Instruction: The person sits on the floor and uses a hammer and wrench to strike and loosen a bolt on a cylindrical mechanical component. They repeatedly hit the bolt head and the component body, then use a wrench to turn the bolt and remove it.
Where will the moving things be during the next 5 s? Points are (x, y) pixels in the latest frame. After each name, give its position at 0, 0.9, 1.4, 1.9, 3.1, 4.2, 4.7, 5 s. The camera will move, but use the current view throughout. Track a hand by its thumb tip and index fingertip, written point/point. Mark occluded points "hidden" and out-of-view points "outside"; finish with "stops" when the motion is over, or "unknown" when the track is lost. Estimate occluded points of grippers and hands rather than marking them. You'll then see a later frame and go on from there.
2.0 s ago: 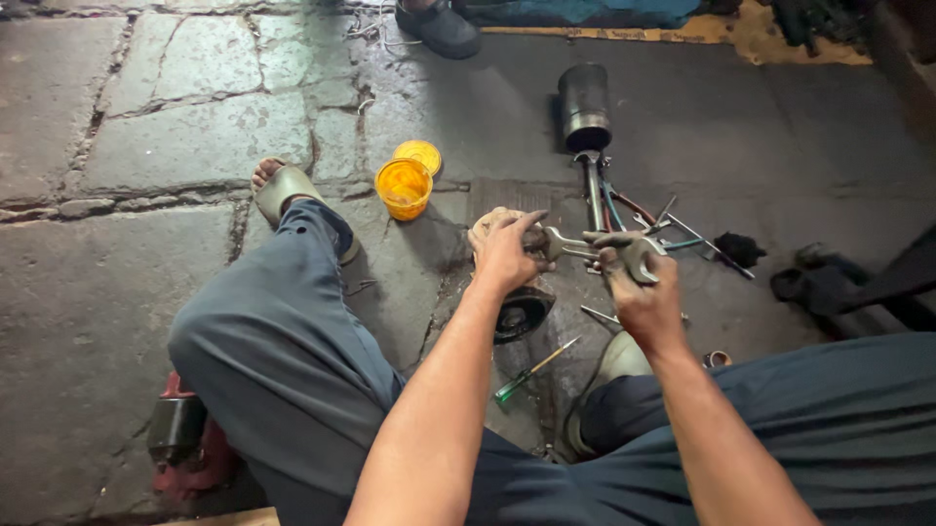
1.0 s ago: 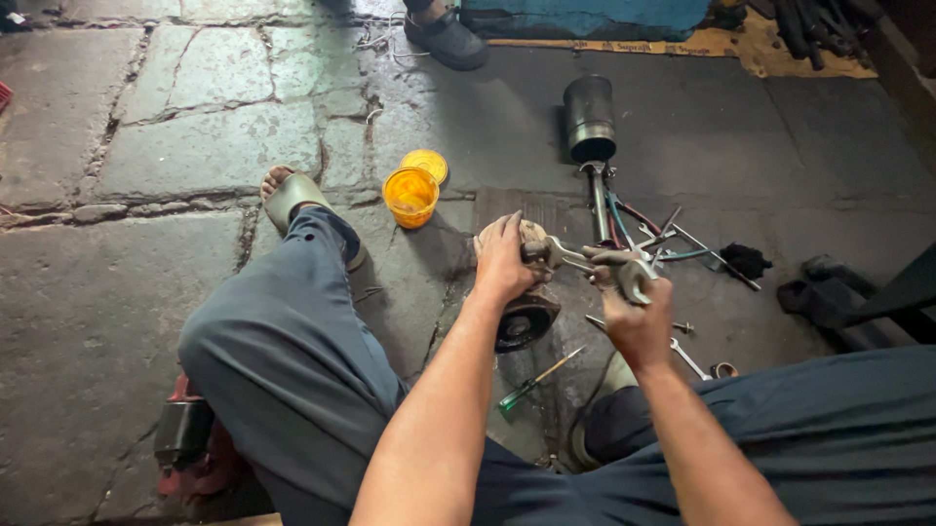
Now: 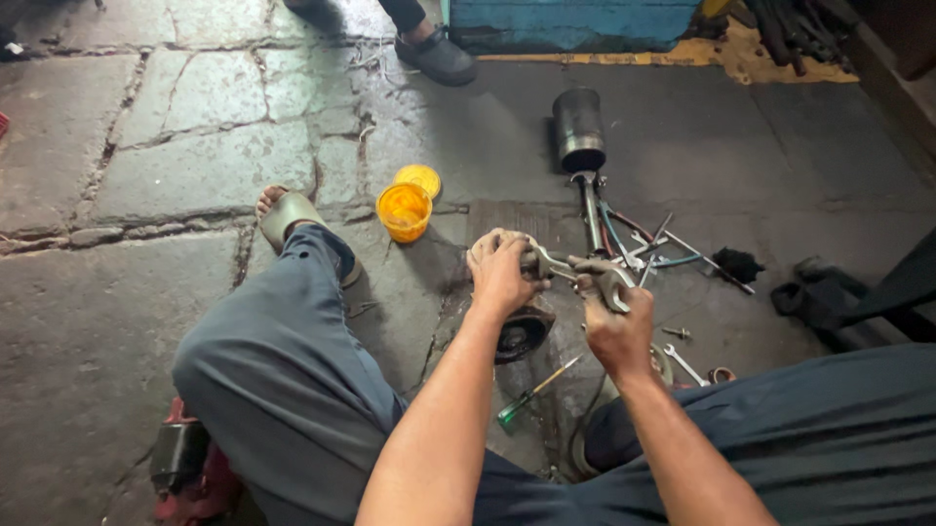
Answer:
large open-end wrench: (579, 276) (581, 211) (568, 222) (568, 215) (558, 209) (524, 278) (536, 225) (544, 228)
steel claw hammer: (591, 216) (591, 216) (591, 216) (591, 216) (591, 216) (581, 228) (644, 119) (588, 195)
rusty finned compressor with pipe fitting: (512, 302) (511, 302) (512, 300) (515, 304) (518, 298) (485, 257) (500, 268) (509, 297)
left hand: (548, 288)/(530, 244) (544, 281)/(523, 243) (547, 279)/(526, 246) (555, 280)/(529, 240) (540, 281)/(527, 240) (525, 251)/(520, 254) (538, 236)/(535, 232) (552, 269)/(546, 254)
right hand: (580, 275)/(575, 264) (615, 148)/(605, 184) (590, 169)/(576, 195) (572, 180)/(562, 194) (569, 162)/(559, 189) (572, 227)/(572, 236) (610, 153)/(598, 153) (539, 228)/(553, 191)

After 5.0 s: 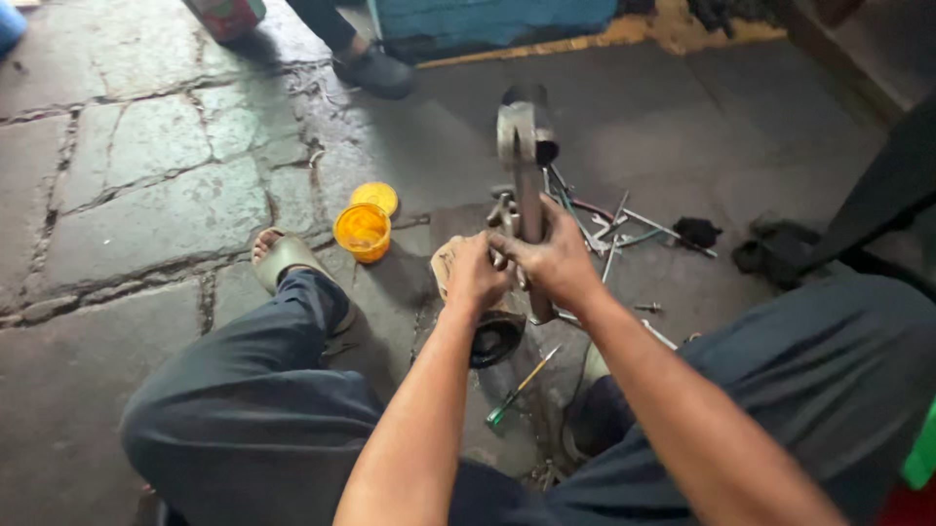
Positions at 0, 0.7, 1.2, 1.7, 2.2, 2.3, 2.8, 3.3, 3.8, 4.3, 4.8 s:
large open-end wrench: (500, 226) (444, 231) (444, 229) (428, 255) (430, 255) (429, 255) (420, 264) (407, 272) (405, 275) (395, 256) (408, 265)
steel claw hammer: (528, 202) (585, 206) (556, 275) (581, 252) (555, 264) (527, 301) (554, 300) (529, 370) stops
rusty finned compressor with pipe fitting: (475, 300) (469, 301) (472, 283) (480, 290) (483, 290) (482, 288) (481, 288) (473, 290) (466, 287) (467, 280) (483, 299)
left hand: (513, 266)/(506, 252) (446, 228)/(440, 223) (454, 250)/(432, 262) (462, 251)/(433, 275) (463, 250)/(432, 273) (463, 250)/(433, 274) (464, 252)/(430, 284) (441, 261)/(433, 286) (436, 260)/(436, 287) (432, 256)/(405, 278) (444, 261)/(422, 280)
right hand: (487, 237)/(496, 199) (567, 222)/(561, 209) (557, 254)/(556, 286) (578, 273)/(568, 287) (546, 286)/(542, 288) (523, 296)/(532, 309) (541, 303)/(557, 307) (516, 236)/(517, 260) (491, 250)/(507, 258) (479, 280)/(502, 261) (497, 301)/(518, 306)

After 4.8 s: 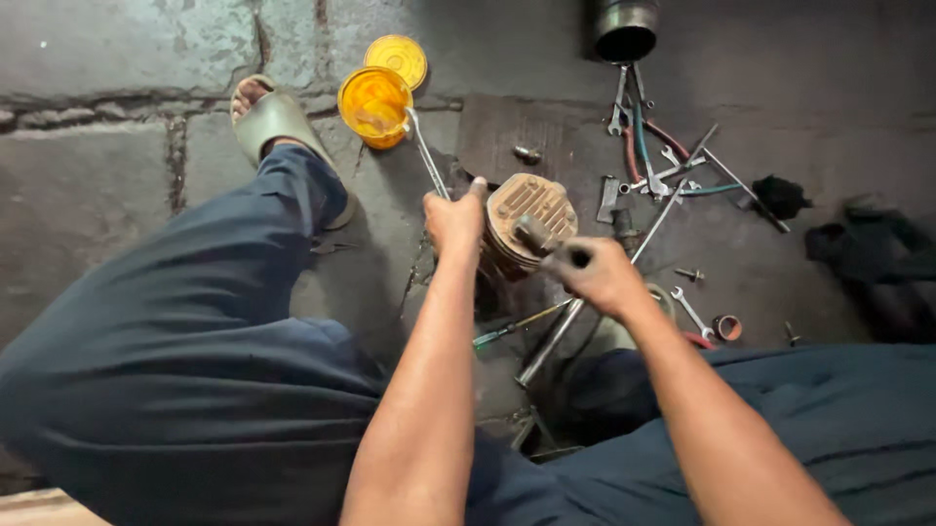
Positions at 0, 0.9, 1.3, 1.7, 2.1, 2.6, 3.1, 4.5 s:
large open-end wrench: (433, 172) (466, 146) (419, 161) (459, 97) (605, 168) (569, 258) (534, 307) (515, 323)
steel claw hammer: (551, 339) (551, 339) (551, 339) (551, 339) (551, 339) (551, 339) (551, 339) (621, 251)
rusty finned compressor with pipe fitting: (521, 238) (495, 228) (476, 224) (492, 222) (482, 221) (482, 221) (482, 221) (484, 228)
left hand: (482, 180)/(448, 194) (490, 167)/(462, 166) (458, 168)/(434, 181) (474, 119)/(470, 125) (601, 156)/(592, 148) (575, 276)/(550, 281) (536, 336)/(529, 322) (487, 228)/(551, 205)
right hand: (543, 257)/(565, 262) (554, 167)/(529, 162) (558, 133)/(509, 147) (588, 144)/(570, 171) (593, 194)/(576, 197) (565, 264)/(557, 262) (549, 293)/(556, 316) (619, 244)/(607, 273)

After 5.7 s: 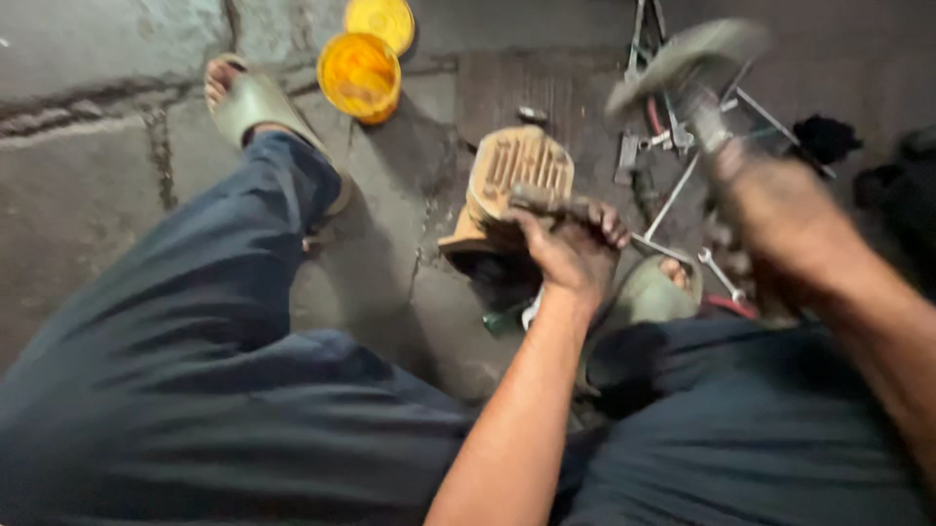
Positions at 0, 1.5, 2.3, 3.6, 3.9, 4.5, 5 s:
steel claw hammer: (727, 161) (683, 193) (670, 226) (639, 303) (625, 324) (630, 280) (635, 284)
left hand: (499, 216)/(584, 222) (502, 210)/(584, 224) (505, 204)/(584, 231) (511, 206)/(598, 231) (512, 212)/(603, 228) (523, 210)/(599, 231) (522, 207)/(611, 235)
right hand: (712, 160)/(706, 225) (682, 171)/(678, 236) (665, 168)/(670, 211) (628, 321)/(651, 286) (612, 334)/(659, 315) (616, 311)/(659, 300) (618, 325)/(672, 311)

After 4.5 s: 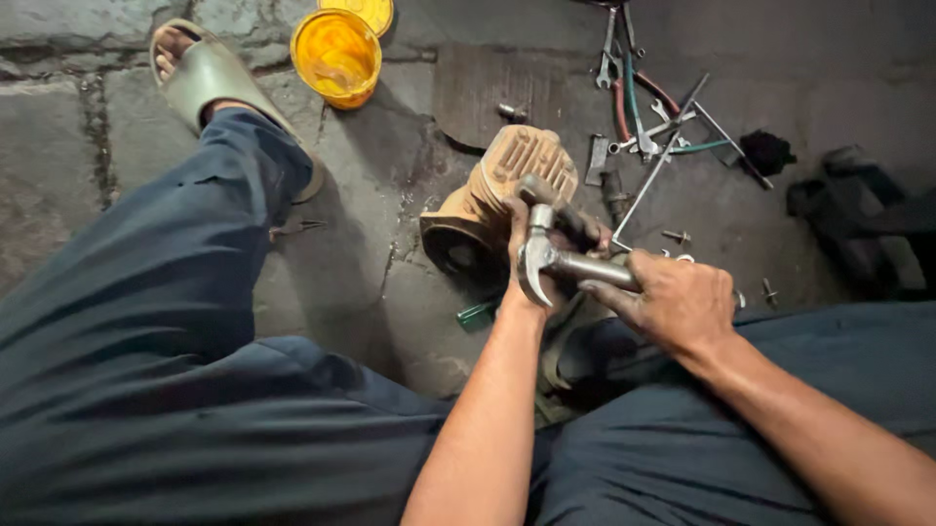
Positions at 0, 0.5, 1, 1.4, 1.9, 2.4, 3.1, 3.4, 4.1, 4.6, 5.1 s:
steel claw hammer: (607, 272) (611, 275) (618, 274) (608, 313) (674, 238) (654, 252) (658, 251) (653, 261) (651, 234) (691, 200) (650, 221)
left hand: (502, 204)/(577, 225) (501, 202)/(588, 228) (502, 201)/(600, 225) (499, 196)/(587, 221) (494, 201)/(572, 241) (488, 192)/(561, 241) (489, 186)/(551, 244) (485, 187)/(543, 249) (483, 193)/(541, 256) stops
right hand: (596, 302)/(635, 289) (598, 315)/(646, 300) (600, 310)/(648, 296) (590, 312)/(637, 293) (682, 191)/(660, 242) (660, 189)/(656, 241) (657, 208)/(638, 256) (651, 215)/(631, 262) (661, 236)/(650, 270) (666, 218)/(651, 249) (657, 225)/(641, 256)

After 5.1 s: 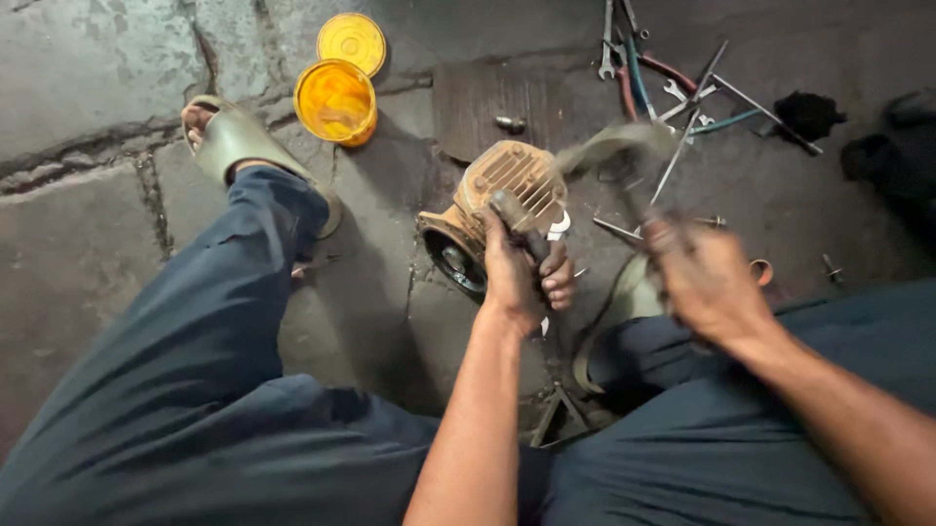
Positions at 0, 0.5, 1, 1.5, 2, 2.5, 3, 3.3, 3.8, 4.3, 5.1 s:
steel claw hammer: (651, 226) (624, 266) (661, 295) (668, 272) (639, 264) (639, 260) (732, 207) (721, 220) (674, 224) (638, 264) (626, 259)
rusty finned compressor with pipe fitting: (490, 216) (492, 212) (492, 209) (487, 209) (491, 216) (481, 211) (481, 218) (485, 221) (486, 222) (476, 234) (484, 219)
right hand: (656, 231)/(647, 263) (627, 264)/(642, 247) (624, 296)/(645, 267) (630, 284)/(646, 260) (621, 279)/(640, 277) (668, 253)/(665, 272) (691, 234)/(676, 274) (665, 254)/(664, 289) (656, 262)/(648, 273) (635, 252)/(635, 299) (629, 235)/(641, 281)

